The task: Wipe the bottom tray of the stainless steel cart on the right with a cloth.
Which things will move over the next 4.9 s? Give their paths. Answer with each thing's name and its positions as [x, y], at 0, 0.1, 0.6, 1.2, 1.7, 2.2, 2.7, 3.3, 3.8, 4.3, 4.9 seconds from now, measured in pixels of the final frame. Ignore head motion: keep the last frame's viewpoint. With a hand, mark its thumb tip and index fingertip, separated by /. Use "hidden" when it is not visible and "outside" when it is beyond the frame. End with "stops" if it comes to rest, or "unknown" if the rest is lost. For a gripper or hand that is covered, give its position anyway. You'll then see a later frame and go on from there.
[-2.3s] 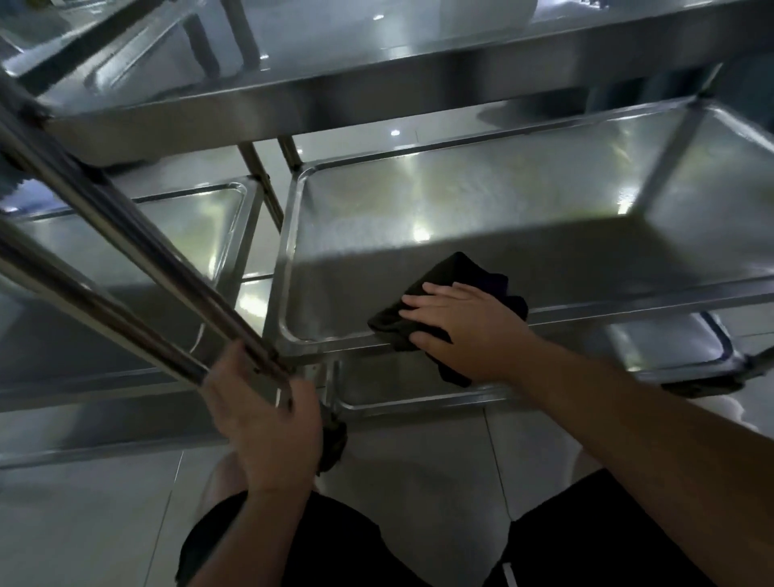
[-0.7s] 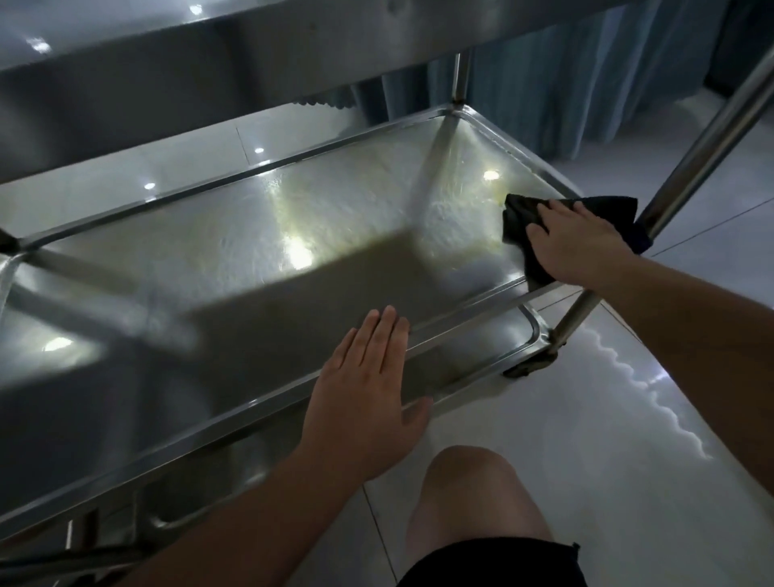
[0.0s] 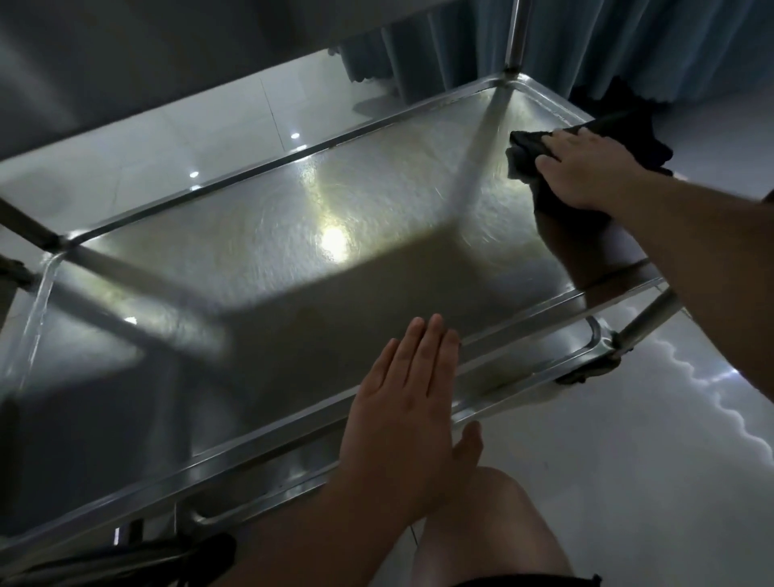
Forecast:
black cleaning cloth: [587, 157] [563, 181] [600, 193] [567, 217] [293, 286] [454, 250] [248, 322] [148, 351] [369, 275] [231, 375] [474, 283]
left hand: [471, 420]/[442, 334] [471, 420]/[442, 334] [472, 429]/[441, 334] [399, 452]/[376, 360] [291, 491]/[250, 402] [285, 493]/[240, 397] [75, 455]/[58, 425] [34, 455]/outside [46, 455]/[46, 423] [63, 457]/[52, 428] [229, 406]/[222, 372]
right hand: [540, 155]/[544, 139] [515, 177]/[518, 159] [544, 184]/[556, 164] [517, 206]/[529, 184] [240, 303]/[251, 267] [395, 242]/[419, 216] [190, 340]/[204, 302] [80, 377]/[103, 336] [314, 274]/[331, 244] [175, 404]/[187, 352] [419, 287]/[427, 249]

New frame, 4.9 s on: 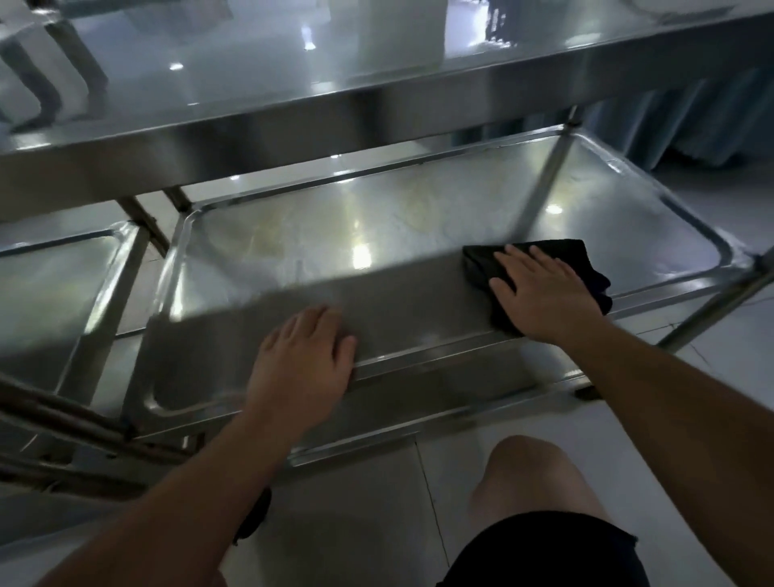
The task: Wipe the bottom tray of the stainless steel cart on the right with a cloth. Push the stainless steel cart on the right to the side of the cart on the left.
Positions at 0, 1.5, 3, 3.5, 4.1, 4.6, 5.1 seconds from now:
left hand: [346, 340]/[336, 317] [420, 331]/[401, 303] unknown
right hand: [494, 276]/[498, 250] [467, 295]/[479, 257] unknown

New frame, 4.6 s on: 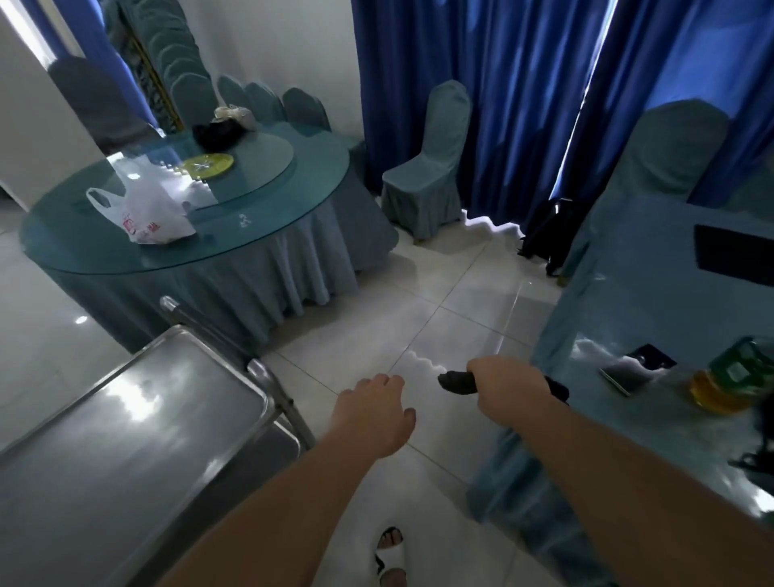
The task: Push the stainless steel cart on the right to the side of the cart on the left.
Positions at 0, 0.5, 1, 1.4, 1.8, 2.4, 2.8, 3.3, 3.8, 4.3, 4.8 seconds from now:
black cleaning cloth: [498, 385] [434, 260] [356, 202] [260, 203] [202, 205] [114, 258] [71, 303] [17, 362] [32, 362] outside [40, 379]
left hand: [411, 406]/[398, 384] [369, 281]/[359, 277] [314, 235]/[300, 238] [232, 238]/[223, 245] [179, 240]/[168, 250] [126, 288]/[118, 306] [109, 328]/[102, 352] [102, 339]/[113, 354] [96, 332]/[109, 345] [63, 335]/[80, 343] [98, 326]/[117, 332]
right hand: [484, 388]/[479, 383] [434, 263]/[426, 265] [355, 207]/[349, 209] [262, 208]/[254, 211] [203, 209]/[198, 211] [117, 257]/[113, 267] [77, 301]/[79, 312] [22, 360]/[33, 360] [36, 357]/[48, 359] outside/[10, 384] [37, 376]/[51, 374]

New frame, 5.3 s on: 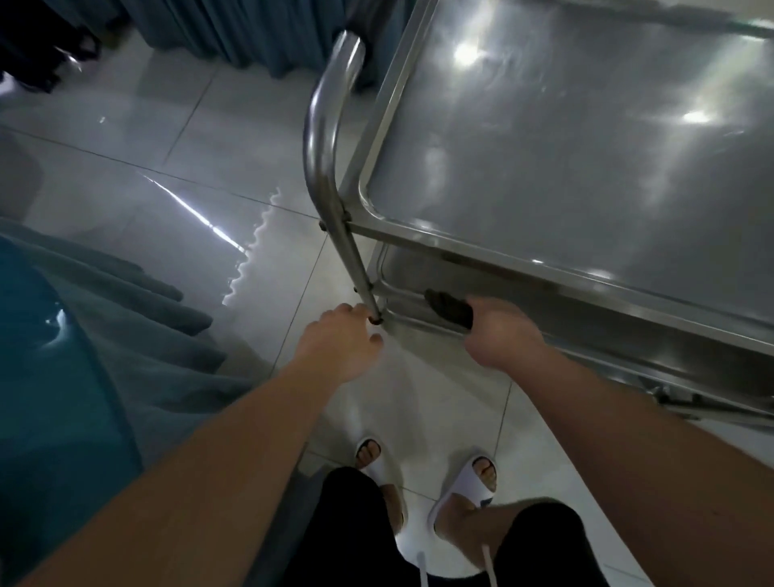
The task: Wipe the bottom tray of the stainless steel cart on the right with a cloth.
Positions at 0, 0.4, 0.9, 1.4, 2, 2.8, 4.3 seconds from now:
black cleaning cloth: [472, 317] [448, 265] [416, 279] [440, 220] [433, 211] [415, 263] [638, 360]
left hand: [378, 332]/[369, 309] [372, 265]/[363, 262] [365, 253]/[363, 262] [366, 259]/[363, 264] [364, 259]/[359, 268] [368, 260]/[363, 263] [546, 347]/[556, 328]
right hand: [474, 334]/[462, 317] [441, 272]/[434, 252] [389, 289]/[385, 264] [412, 218]/[419, 195] [410, 216]/[409, 193] [390, 266]/[386, 245] [613, 357]/[611, 332]

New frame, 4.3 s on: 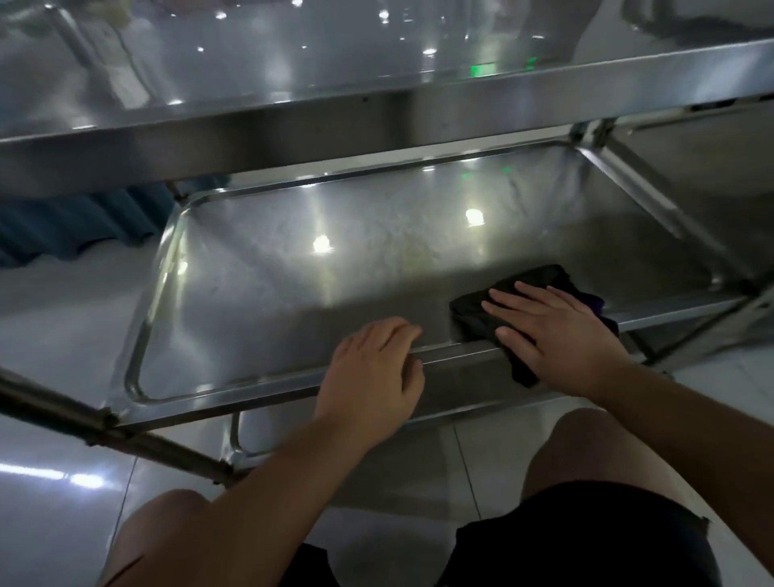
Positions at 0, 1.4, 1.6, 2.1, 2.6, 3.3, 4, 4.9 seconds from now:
black cleaning cloth: [532, 315] [619, 204] [599, 182] [616, 229] [622, 216] [586, 230] [413, 259] [404, 242]
left hand: [413, 362]/[414, 329] [541, 390]/[533, 317] [538, 396]/[532, 319] [536, 388]/[537, 315] [536, 387]/[536, 311] [532, 374]/[542, 303] [435, 409]/[433, 326] [249, 346]/[223, 321]
right hand: [502, 327]/[484, 303] [586, 192]/[590, 183] [566, 176]/[570, 171] [580, 223]/[580, 208] [585, 209]/[589, 200] [550, 221]/[553, 208] [380, 261]/[377, 240] [372, 244]/[379, 229]

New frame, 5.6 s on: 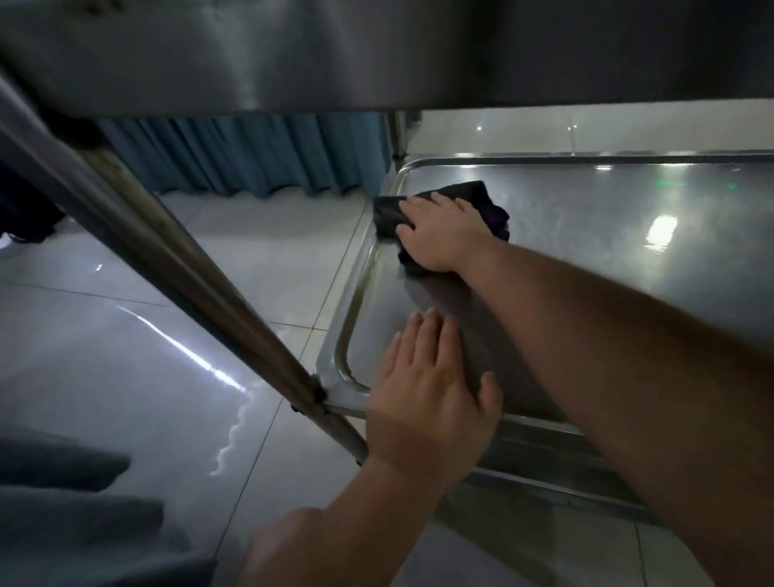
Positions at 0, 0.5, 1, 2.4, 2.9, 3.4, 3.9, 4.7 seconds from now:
black cleaning cloth: [441, 221] [425, 257] [546, 261] [663, 473] outside [524, 462] [427, 425] [426, 363]
left hand: [488, 368]/[445, 315] [489, 369]/[452, 318] [477, 383]/[450, 340] [491, 376]/[459, 333] [515, 438]/[504, 395] [427, 504]/[425, 504] [382, 452]/[362, 445] [371, 437]/[367, 445]
right hand: [403, 222]/[404, 200] [393, 284]/[376, 260] [499, 259]/[500, 232] [628, 519]/[579, 441] outside [501, 456]/[504, 460] [394, 425]/[400, 410] [398, 367]/[403, 344]

